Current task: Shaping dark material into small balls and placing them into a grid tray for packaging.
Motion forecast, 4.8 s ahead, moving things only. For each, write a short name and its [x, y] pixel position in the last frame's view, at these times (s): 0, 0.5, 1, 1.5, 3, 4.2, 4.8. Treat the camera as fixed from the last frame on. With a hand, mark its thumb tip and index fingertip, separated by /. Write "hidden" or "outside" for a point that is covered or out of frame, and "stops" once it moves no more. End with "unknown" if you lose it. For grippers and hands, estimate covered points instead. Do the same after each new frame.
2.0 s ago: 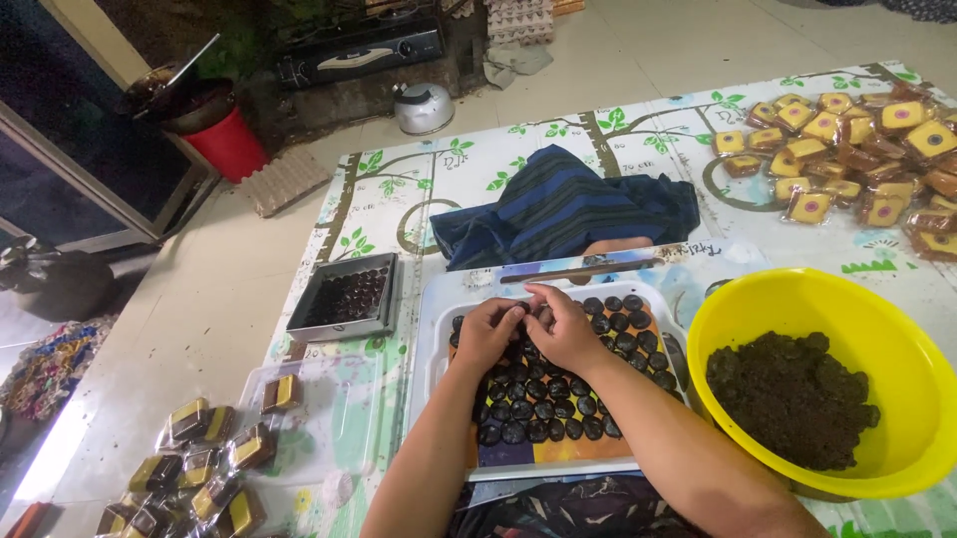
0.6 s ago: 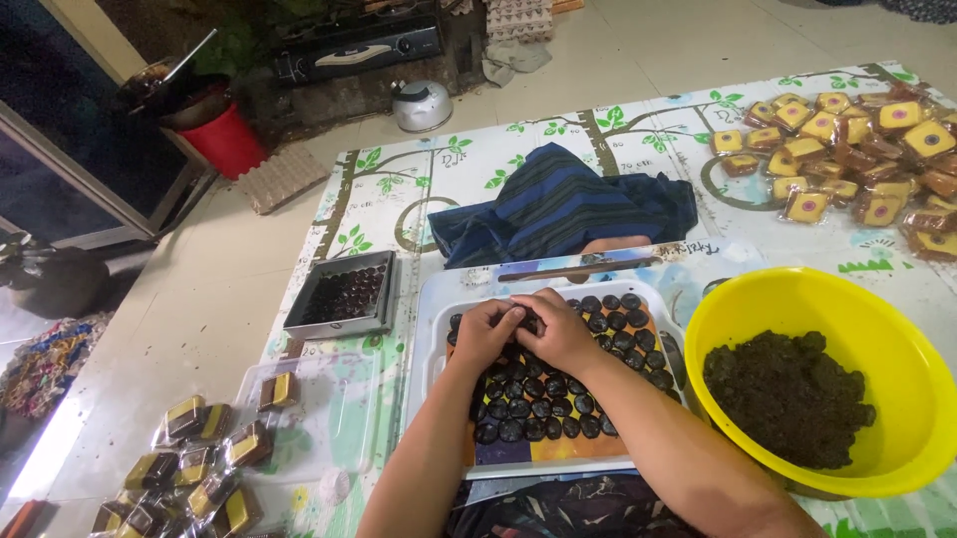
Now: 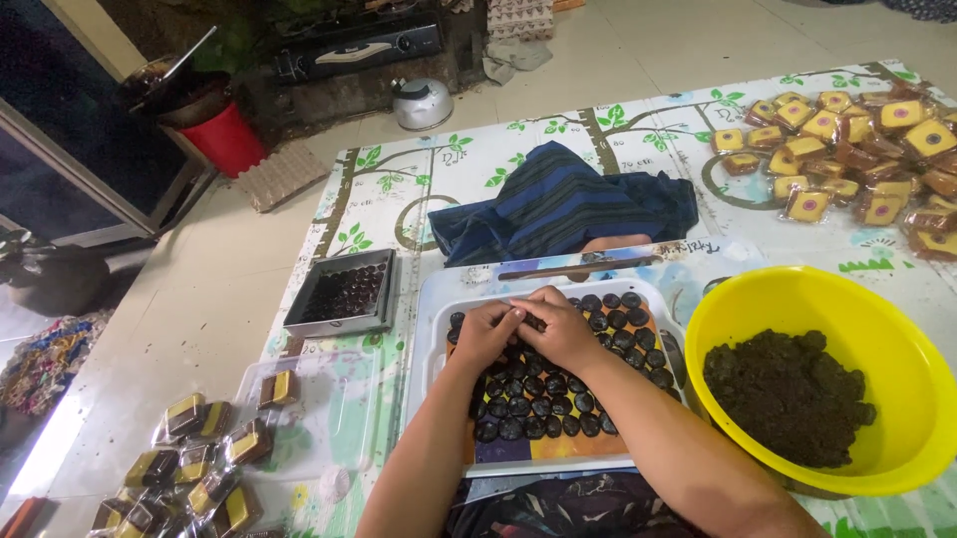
small dark dough ball: [532, 320] [531, 318] [530, 319] [528, 316] [517, 303] stops
left hand: [518, 310]/[520, 321] [519, 309]/[521, 321] [513, 307]/[516, 321] [512, 304]/[516, 320] [510, 310]/[511, 290] [499, 306]/[509, 292] [507, 310]/[510, 290]
right hand: [513, 324]/[508, 301] [514, 326]/[511, 297] [512, 323]/[508, 300] [517, 318]/[509, 298] [528, 301]/[523, 292] stops

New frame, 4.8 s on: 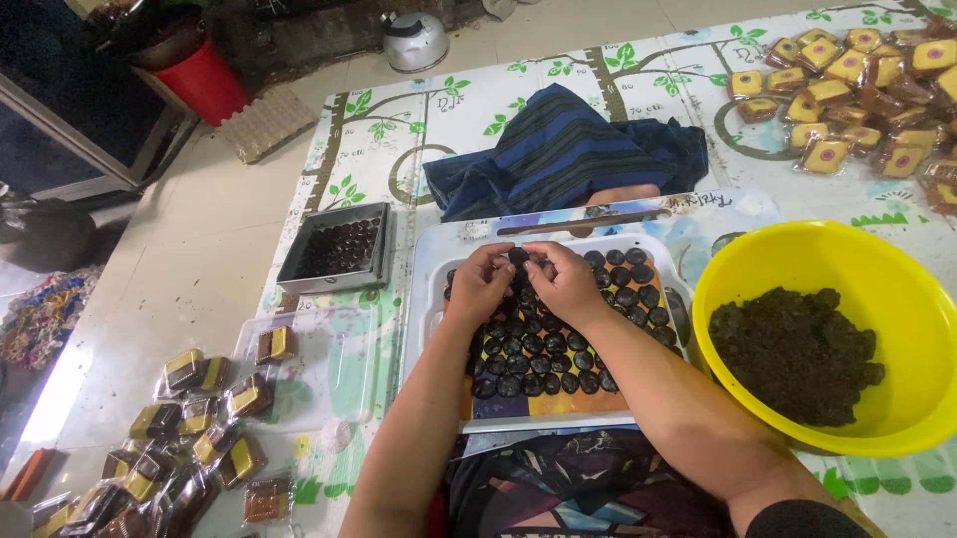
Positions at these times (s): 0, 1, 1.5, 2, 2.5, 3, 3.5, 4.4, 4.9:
right hand: [530, 262]/[523, 245] [525, 268]/[520, 247] [522, 268]/[520, 247] [519, 271]/[515, 248] [521, 267]/[518, 254] [525, 259]/[524, 251] [526, 265]/[524, 257] [520, 274]/[520, 253] [511, 286]/[516, 261]

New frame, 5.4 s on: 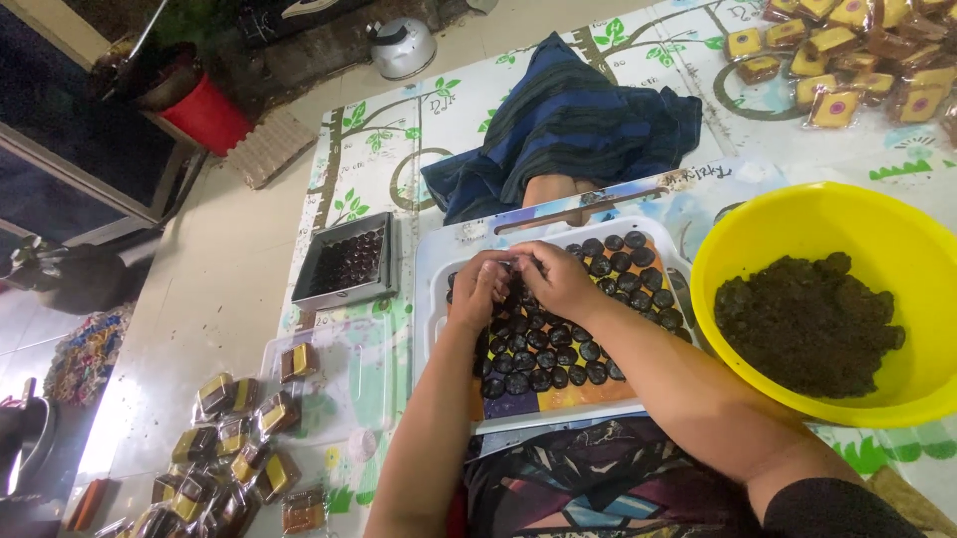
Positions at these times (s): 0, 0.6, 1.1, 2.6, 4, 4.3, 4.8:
left hand: [484, 259]/[508, 256] [477, 256]/[507, 257] [478, 255]/[509, 258] [483, 255]/[513, 259] [488, 252]/[514, 259] [491, 254]/[514, 261] [511, 257]/[514, 278]
right hand: [521, 261]/[510, 255] [541, 252]/[538, 246] [527, 255]/[515, 257] [525, 249]/[528, 275] [529, 256]/[514, 244] [524, 255]/[510, 241] [514, 280]/[509, 249]

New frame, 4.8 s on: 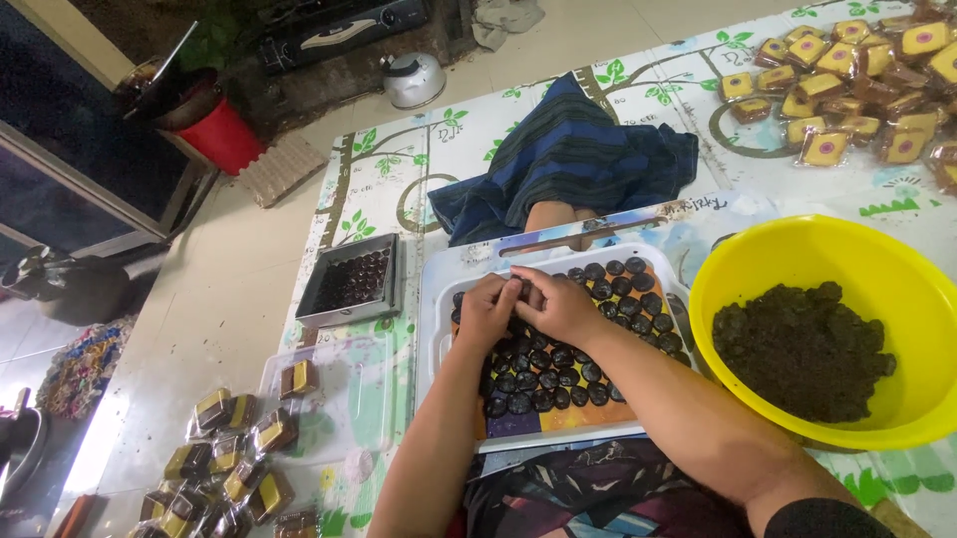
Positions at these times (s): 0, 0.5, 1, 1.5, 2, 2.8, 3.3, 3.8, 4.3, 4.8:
right hand: [517, 302]/[513, 272] [515, 300]/[513, 271] [515, 299]/[504, 267] [512, 298]/[507, 274] [515, 297]/[504, 282] [509, 299]/[511, 285] [511, 298]/[509, 285] [513, 297]/[511, 277] [510, 298]/[521, 289] [512, 302]/[519, 286]

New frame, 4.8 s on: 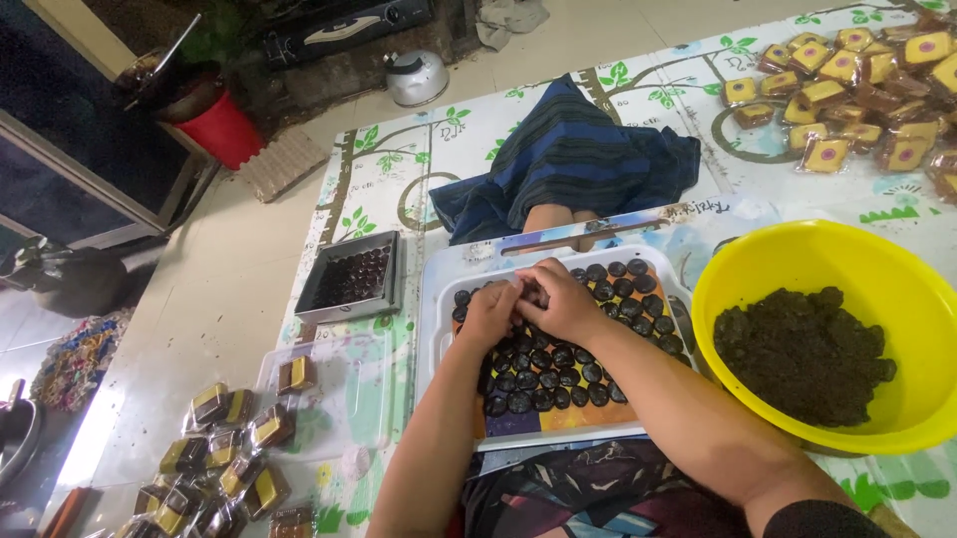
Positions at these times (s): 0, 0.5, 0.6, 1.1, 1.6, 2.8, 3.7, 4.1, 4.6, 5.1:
small dark dough ball: [529, 293] [531, 295] [531, 293] [528, 293] [532, 295] [525, 291] [524, 285] stops
left hand: [516, 282]/[524, 310] [517, 281]/[522, 310] [520, 280]/[523, 309] [512, 278]/[520, 307] [517, 286]/[523, 302] [510, 278]/[517, 313] [512, 282]/[522, 280] [516, 284]/[520, 282] [508, 279]/[513, 269] [514, 283]/[519, 276]
right hand: [515, 300]/[522, 284] [517, 298]/[520, 286] [516, 300]/[520, 285] [515, 295]/[516, 285] [511, 300]/[523, 285] [512, 301]/[516, 276] [525, 283]/[519, 270] [531, 277]/[521, 268] [524, 280]/[527, 261] [530, 274]/[522, 263]

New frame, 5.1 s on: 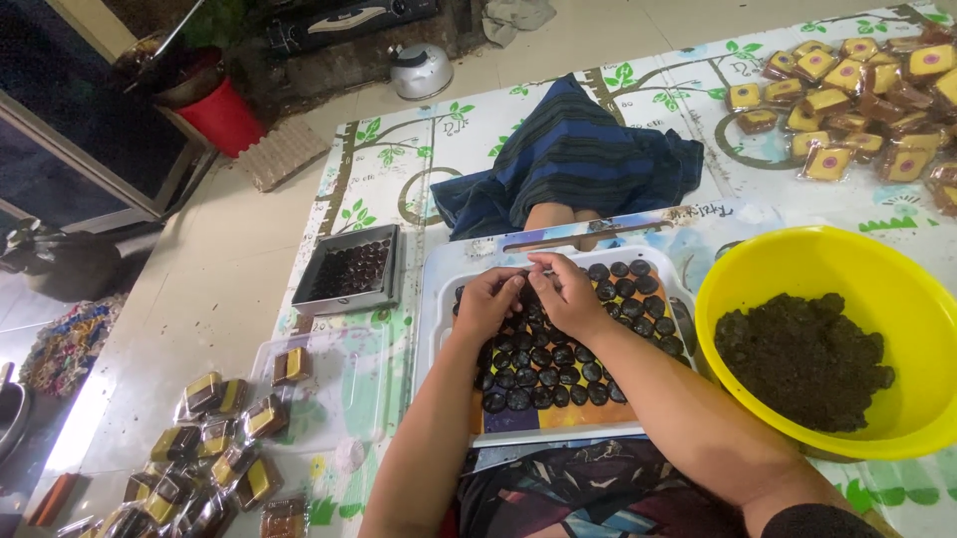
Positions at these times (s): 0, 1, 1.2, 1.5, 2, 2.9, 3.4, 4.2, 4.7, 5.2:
small dark dough ball: [525, 276] [524, 277] [527, 276] [528, 277] [523, 276] [493, 391] [494, 405] [487, 406] [488, 402] [488, 397]
left hand: [517, 280]/[522, 273] [519, 282]/[519, 272] [516, 281]/[519, 273] [519, 281]/[520, 272] [512, 278]/[513, 265] [474, 265]/[503, 257] [472, 267]/[505, 261] [463, 263]/[505, 260] [461, 263]/[506, 260] [507, 280]/[509, 275]
right hand: [534, 271]/[526, 260] [531, 280]/[527, 269] [531, 278]/[528, 264] [532, 274]/[525, 271] [527, 284]/[528, 264] [472, 401]/[469, 390] [474, 413]/[487, 394] [478, 413]/[477, 399] [469, 406]/[477, 393] [687, 418]/[689, 393]

